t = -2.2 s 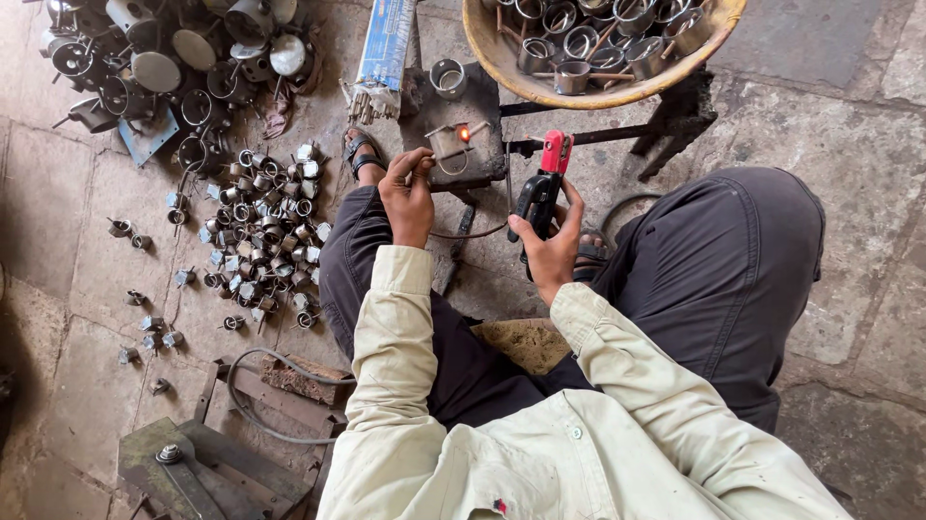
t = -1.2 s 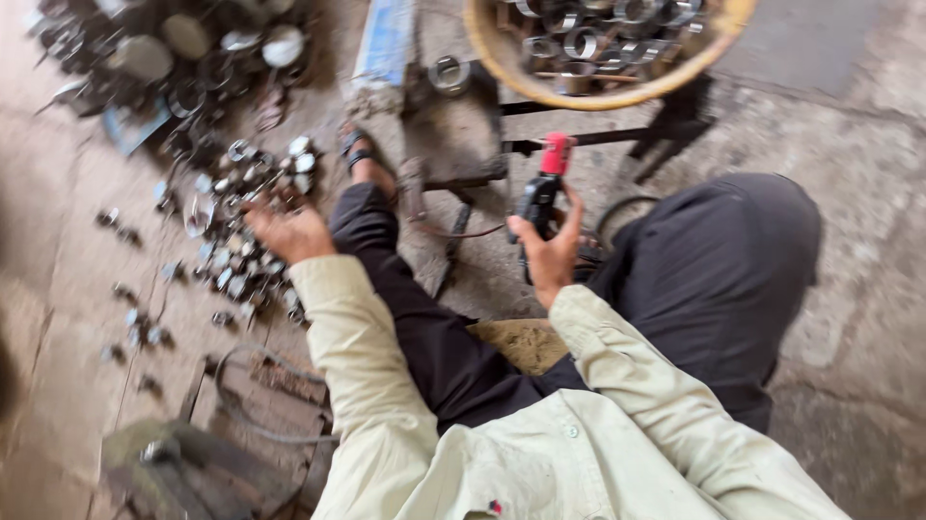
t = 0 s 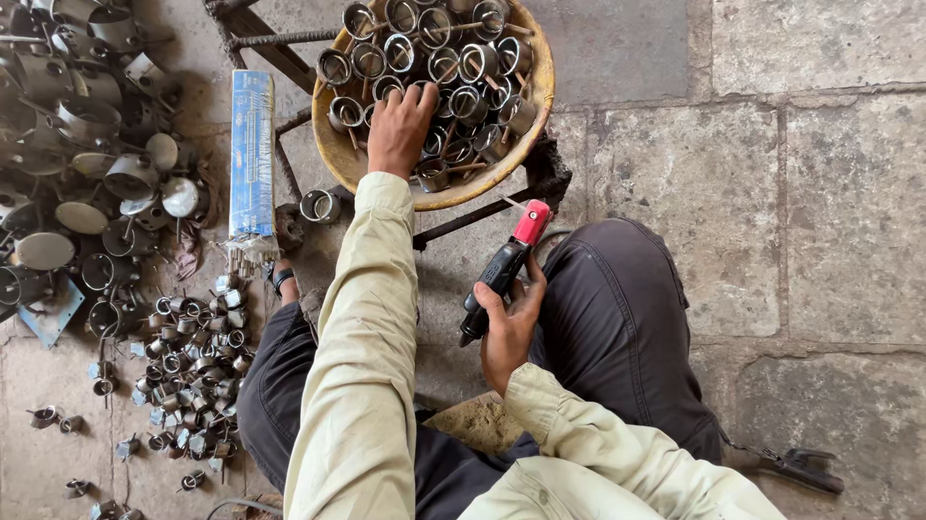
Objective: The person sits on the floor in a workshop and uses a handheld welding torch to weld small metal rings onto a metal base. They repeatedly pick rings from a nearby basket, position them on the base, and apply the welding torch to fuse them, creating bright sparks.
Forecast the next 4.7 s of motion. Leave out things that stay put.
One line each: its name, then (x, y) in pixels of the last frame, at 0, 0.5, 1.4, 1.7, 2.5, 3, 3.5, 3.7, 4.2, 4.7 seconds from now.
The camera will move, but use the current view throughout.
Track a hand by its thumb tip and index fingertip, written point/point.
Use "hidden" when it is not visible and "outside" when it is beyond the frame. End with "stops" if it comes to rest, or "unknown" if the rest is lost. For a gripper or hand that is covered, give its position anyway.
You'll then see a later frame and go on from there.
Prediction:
red and black welding electrode holder: (506, 263) (499, 272) (452, 327) (445, 328) (421, 312) (411, 306) (401, 313) stops
small metal cup with cross rod: hidden (374, 167) (352, 282) stops
left hand: (417, 108)/(426, 91) (371, 183)/(363, 176) (332, 296)/(334, 292) (339, 305)/(336, 294) (331, 313)/(337, 295) (331, 312)/(325, 301) (330, 311)/(334, 297) stops
right hand: (481, 288)/(523, 252) (475, 294)/(516, 256) (433, 352)/(465, 304) (426, 357)/(456, 306) (406, 343)/(437, 289) (399, 347)/(430, 294) (391, 354)/(415, 299) stops

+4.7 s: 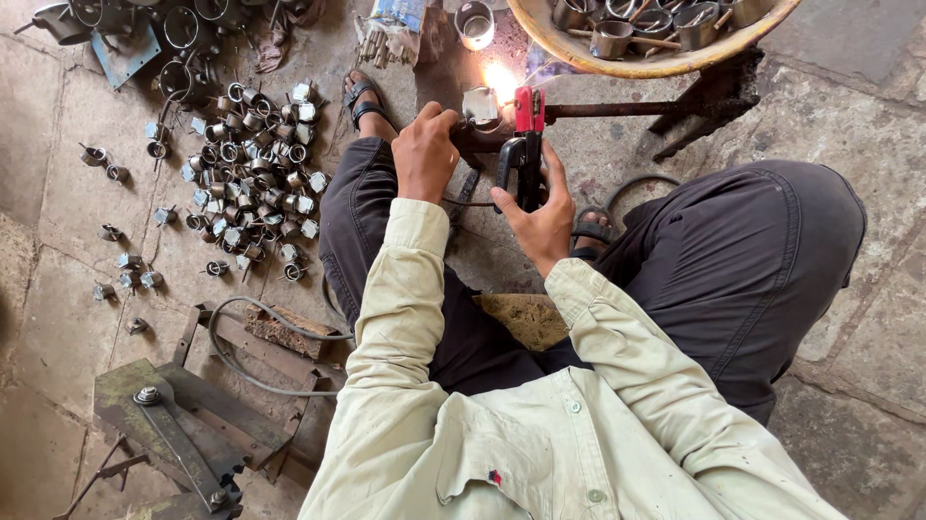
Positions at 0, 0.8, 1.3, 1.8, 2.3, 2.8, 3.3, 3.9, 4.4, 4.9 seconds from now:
red and black welding electrode holder: (524, 149) (527, 151) (524, 150) (534, 147) (526, 150) (524, 151) (526, 151) (540, 148) (552, 150) (581, 141)
small metal cup with cross rod: (480, 107) (482, 106) (481, 107) (480, 108) (481, 108) (480, 109) (482, 109) (479, 113) (319, 95) hidden
left hand: (442, 132)/(453, 119) (443, 131)/(455, 122) (442, 132)/(453, 122) (445, 132)/(454, 123) (444, 137)/(455, 121) (445, 136)/(456, 120) (450, 132)/(456, 129) (463, 133)/(458, 126) (320, 124)/(306, 120) (366, 99)/(348, 73)
right hand: (496, 192)/(545, 138) (497, 191)/(546, 140) (496, 192)/(541, 140) (506, 188)/(556, 139) (500, 191)/(544, 143) (498, 193)/(541, 145) (499, 192)/(541, 144) (512, 184)/(558, 140) (529, 179)/(567, 139) (557, 169)/(597, 132)

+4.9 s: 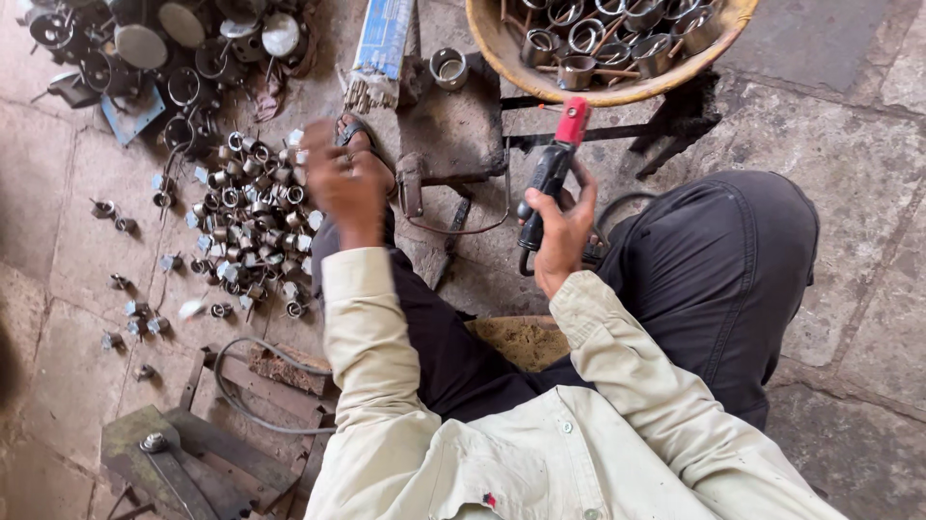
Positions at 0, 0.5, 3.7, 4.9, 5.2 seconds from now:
red and black welding electrode holder: (553, 166) (666, 154) (668, 132) (656, 152) (653, 155)
left hand: (349, 141)/(330, 118) (593, 85)/(601, 51) outside (606, 91)/(617, 30) (597, 83)/(601, 26)
right hand: (531, 194)/(569, 157) (653, 164)/(688, 145) (665, 138)/(683, 126) (655, 155)/(677, 138) (654, 157)/(676, 142)

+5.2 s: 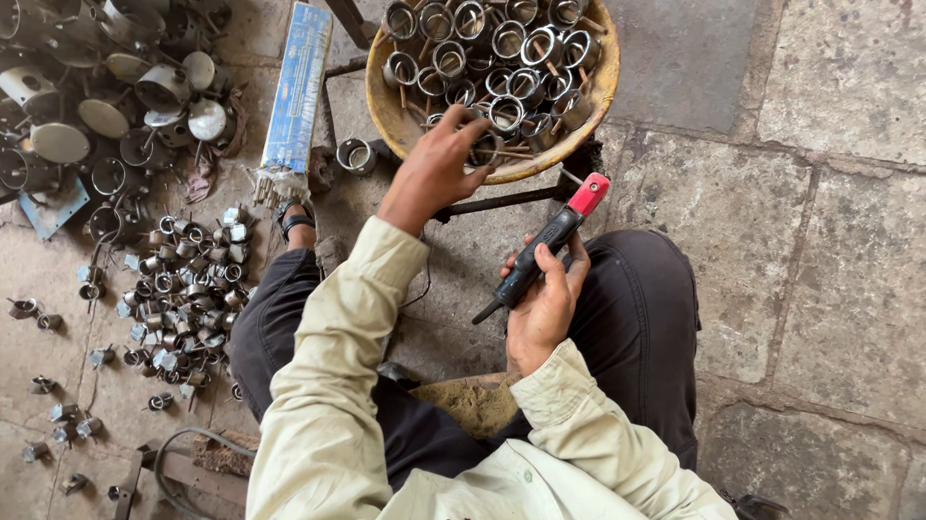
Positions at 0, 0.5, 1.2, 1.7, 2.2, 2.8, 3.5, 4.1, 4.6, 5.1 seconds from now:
red and black welding electrode holder: (547, 243) (501, 266) (487, 275) (517, 262) (590, 276) (786, 347) (797, 330) (802, 362) (721, 389) (721, 389)
small shiny metal cup: (482, 149) (406, 254) (429, 230) (439, 229) (415, 203) (417, 226) stops
short rusty metal rod: hidden (430, 215) hidden hidden (522, 260) (522, 260) hidden hidden hidden (461, 242)
left hand: (491, 170)/(486, 119) (397, 243)/(393, 241) (410, 240)/(403, 220) (458, 236)/(446, 214) (431, 229)/(435, 213) (478, 259)/(484, 248) (536, 239)/(540, 228) (541, 278)/(545, 262) (547, 325)/(544, 315) (427, 283)/(429, 277)
right hand: (544, 249)/(568, 225) (501, 267)/(527, 240) (484, 278)/(514, 249) (518, 263)/(546, 237) (630, 289)/(627, 237) (821, 372)/(800, 342) (811, 410)/(788, 403) (822, 435)/(795, 437) (771, 433)/(755, 451) (446, 305)/(444, 281)

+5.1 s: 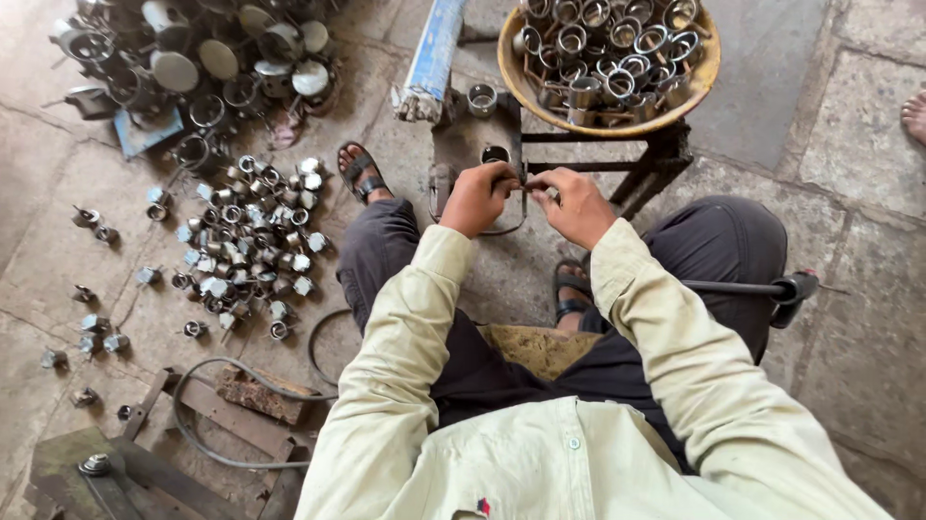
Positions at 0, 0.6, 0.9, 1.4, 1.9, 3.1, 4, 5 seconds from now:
red and black welding electrode holder: (793, 296) (793, 296) (793, 296) (793, 296) (793, 296) (793, 296) (793, 296) (752, 271)
small shiny metal cup: (495, 157) (495, 157) (463, 146) (462, 122) (454, 122) (460, 121) (481, 159) (463, 148)
short rusty metal rod: (524, 185) (539, 161) (532, 150) (513, 146) (498, 159) (496, 168) (501, 180) (450, 152)
left hand: (513, 184)/(516, 179) (493, 158)/(452, 131) (485, 166)/(453, 116) (489, 146)/(450, 113) (482, 153)/(447, 123) (483, 159)/(453, 120) (460, 158)/(450, 152) (446, 155)/(444, 149)
right hand: (531, 202)/(530, 182) (534, 169)/(539, 161) (539, 165)/(543, 160) (527, 160)/(527, 151) (519, 157)/(514, 148) (509, 166)/(501, 159) (510, 167)/(504, 165) (765, 294)/(715, 293)

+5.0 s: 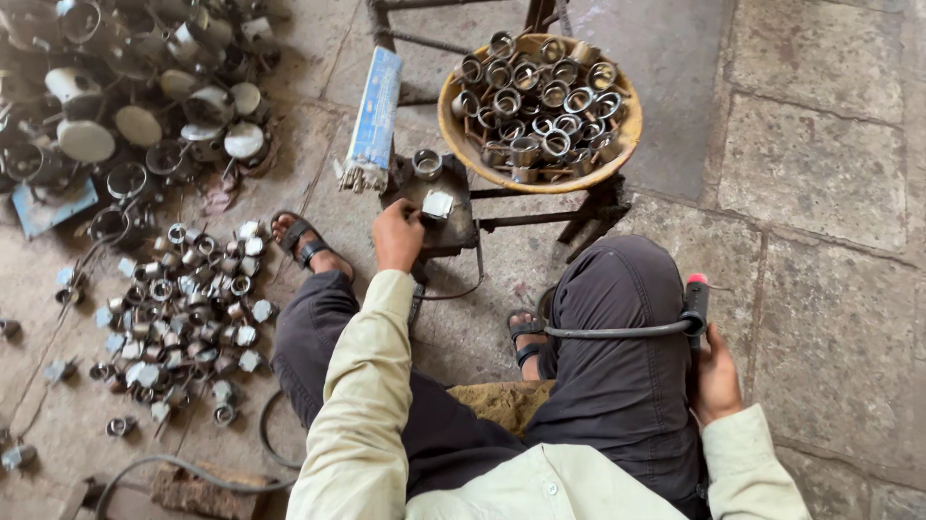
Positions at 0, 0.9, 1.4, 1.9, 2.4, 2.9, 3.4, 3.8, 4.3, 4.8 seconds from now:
red and black welding electrode holder: (696, 311) (496, 235) (477, 225) stops
right hand: (709, 331)/(668, 332) (494, 245)/(498, 235) (459, 254)/(488, 225) (451, 259)/(484, 226) (448, 259)/(483, 223) (453, 257)/(483, 224) (455, 257)/(482, 223) (458, 254)/(485, 220) (452, 260)/(481, 222) (452, 260)/(479, 221)

